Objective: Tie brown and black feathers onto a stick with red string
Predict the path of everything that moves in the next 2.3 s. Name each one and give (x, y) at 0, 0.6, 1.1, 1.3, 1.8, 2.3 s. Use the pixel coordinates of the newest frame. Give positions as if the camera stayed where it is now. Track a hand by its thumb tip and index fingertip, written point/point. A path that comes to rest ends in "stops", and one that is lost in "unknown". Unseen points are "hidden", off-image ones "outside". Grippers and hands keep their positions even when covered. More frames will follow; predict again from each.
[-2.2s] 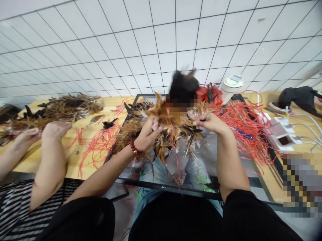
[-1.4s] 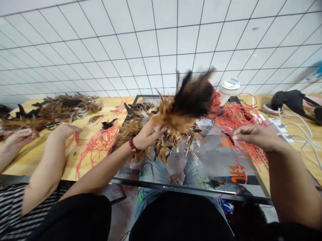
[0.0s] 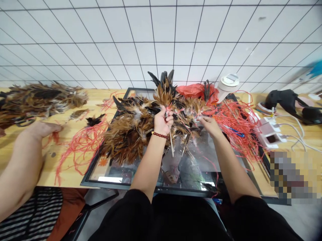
brown and black feather bundle on a stick: (165, 98) (171, 95) (181, 93) (183, 92) (188, 93) (173, 91)
length of red string: (196, 147) (191, 144) (177, 121) (179, 120) (181, 124) (199, 134)
small tuft of brown feathers: (199, 109) (203, 108) (197, 106) (194, 105) (194, 103) hidden
left hand: (165, 104)/(171, 110) (170, 101)/(172, 109) (177, 102)/(178, 112) (183, 104)/(180, 111) (190, 111)/(182, 112) (175, 108)/(171, 107)
right hand: (196, 119)/(195, 122) (194, 112)/(197, 115) unknown

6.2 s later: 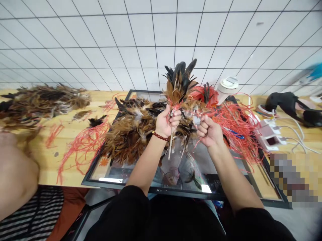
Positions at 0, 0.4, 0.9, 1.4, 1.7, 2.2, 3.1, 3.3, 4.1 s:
brown and black feather bundle on a stick: (178, 92) (183, 94) (168, 90) (167, 94) (169, 96) (169, 95) (180, 93) (181, 92) hidden
length of red string: (198, 138) (198, 143) (183, 148) (187, 145) (188, 148) (190, 149) (188, 148) (188, 148) (192, 144)
small tuft of brown feathers: hidden hidden (202, 108) (202, 104) (182, 104) (190, 102) (188, 102) (188, 103) hidden
left hand: (169, 104)/(173, 111) (176, 104)/(180, 109) (168, 104)/(171, 105) (167, 106)/(171, 106) (171, 105)/(174, 111) (172, 107)/(174, 109) (180, 108)/(180, 112) (182, 109)/(180, 113) unknown
right hand: (204, 116)/(204, 121) (202, 120)/(202, 123) (200, 115)/(199, 118) (201, 109)/(202, 111) (177, 113)/(178, 115) (187, 110)/(188, 113) (182, 112)/(186, 120) (183, 112)/(191, 111) (182, 117)/(181, 121)

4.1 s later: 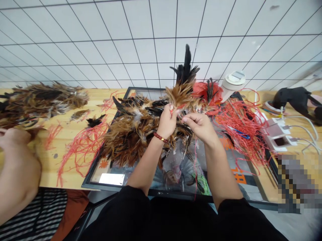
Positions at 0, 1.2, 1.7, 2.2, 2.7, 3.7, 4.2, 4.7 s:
brown and black feather bundle on a stick: hidden (195, 144) (170, 85) (171, 89) (168, 83) (191, 93) (196, 90) (184, 90)
length of red string: (195, 147) (211, 170) (207, 147) (214, 150) (195, 152) (185, 125) (183, 117) (190, 136)
small tuft of brown feathers: hidden hidden hidden hidden (203, 109) (200, 103) (201, 100) hidden
right hand: (184, 118)/(183, 123) (190, 127)/(191, 127) (190, 119)/(191, 121) (201, 119)/(203, 122) (204, 119)/(201, 115) (190, 113)/(194, 111) (192, 111)/(194, 110) (193, 112)/(191, 117)

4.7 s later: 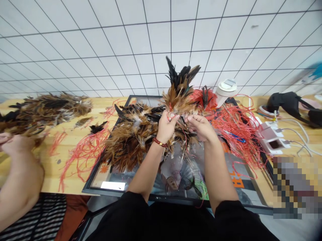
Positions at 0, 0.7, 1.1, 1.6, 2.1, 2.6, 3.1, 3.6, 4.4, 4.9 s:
brown and black feather bundle on a stick: (179, 97) (181, 100) (180, 133) (185, 145) (172, 138) (164, 102) (164, 102) (172, 102) (175, 102) (182, 98)
length of red string: (186, 139) (191, 142) (200, 149) (208, 155) (205, 161) (214, 144) (221, 152) (212, 151) (176, 126) (176, 119)
left hand: (180, 115)/(174, 113) (175, 117)/(174, 112) (176, 131)/(181, 130) (166, 139)/(170, 139) (156, 134)/(156, 128) (160, 109)/(163, 116) (163, 113)/(167, 117) (171, 111)/(176, 114) (175, 114)/(177, 119) (188, 115)/(182, 119)
right hand: (187, 117)/(186, 122) (183, 118)/(183, 121) (185, 122)/(186, 126) (186, 130)/(186, 132) (196, 125)/(198, 127) (231, 110)/(232, 120) (239, 112)/(243, 123) unknown

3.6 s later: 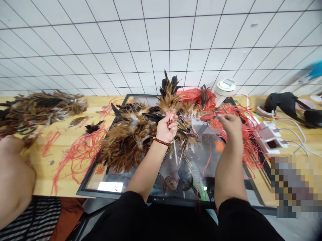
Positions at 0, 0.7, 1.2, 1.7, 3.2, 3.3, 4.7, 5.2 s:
brown and black feather bundle on a stick: (169, 101) (172, 102) (179, 98) (173, 97) (179, 141) (173, 142) (173, 99) (172, 102)
length of red string: (209, 151) (173, 126) (174, 119) (181, 128) (194, 150) (183, 145) (182, 129) (185, 121)
left hand: (168, 111)/(173, 114) (172, 114)/(175, 119) (186, 115)/(179, 119) (175, 117)/(171, 114) (155, 137)/(164, 133) (153, 137)/(158, 136) (178, 117)/(172, 119) (169, 113)/(173, 117)

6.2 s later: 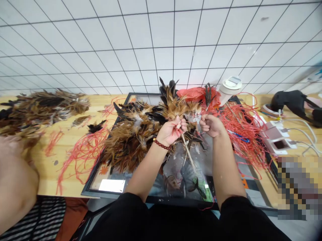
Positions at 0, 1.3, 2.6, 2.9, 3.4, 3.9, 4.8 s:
brown and black feather bundle on a stick: (173, 108) (165, 104) (164, 99) (163, 99) (170, 102) stops
length of red string: (194, 126) (173, 126) (168, 123) (166, 122) (177, 128) (176, 129) (179, 122)
small tuft of pale brown feathers: hidden (184, 109) (169, 106) (168, 106) hidden hidden hidden
small tuft of brown feathers: hidden hidden (196, 111) (196, 113) (191, 110) (186, 110) hidden
left hand: (183, 116)/(180, 119) (170, 109)/(175, 115) (172, 112)/(170, 115) (169, 111)/(168, 114) (175, 115)/(176, 117) (179, 118)/(176, 122) (176, 118)/(170, 115)
right hand: (204, 116)/(205, 119) (185, 112)/(187, 114) (196, 112)/(196, 116) (193, 125)/(197, 128) (189, 116)/(190, 116) (181, 118)/(183, 118) (181, 123)/(181, 128)

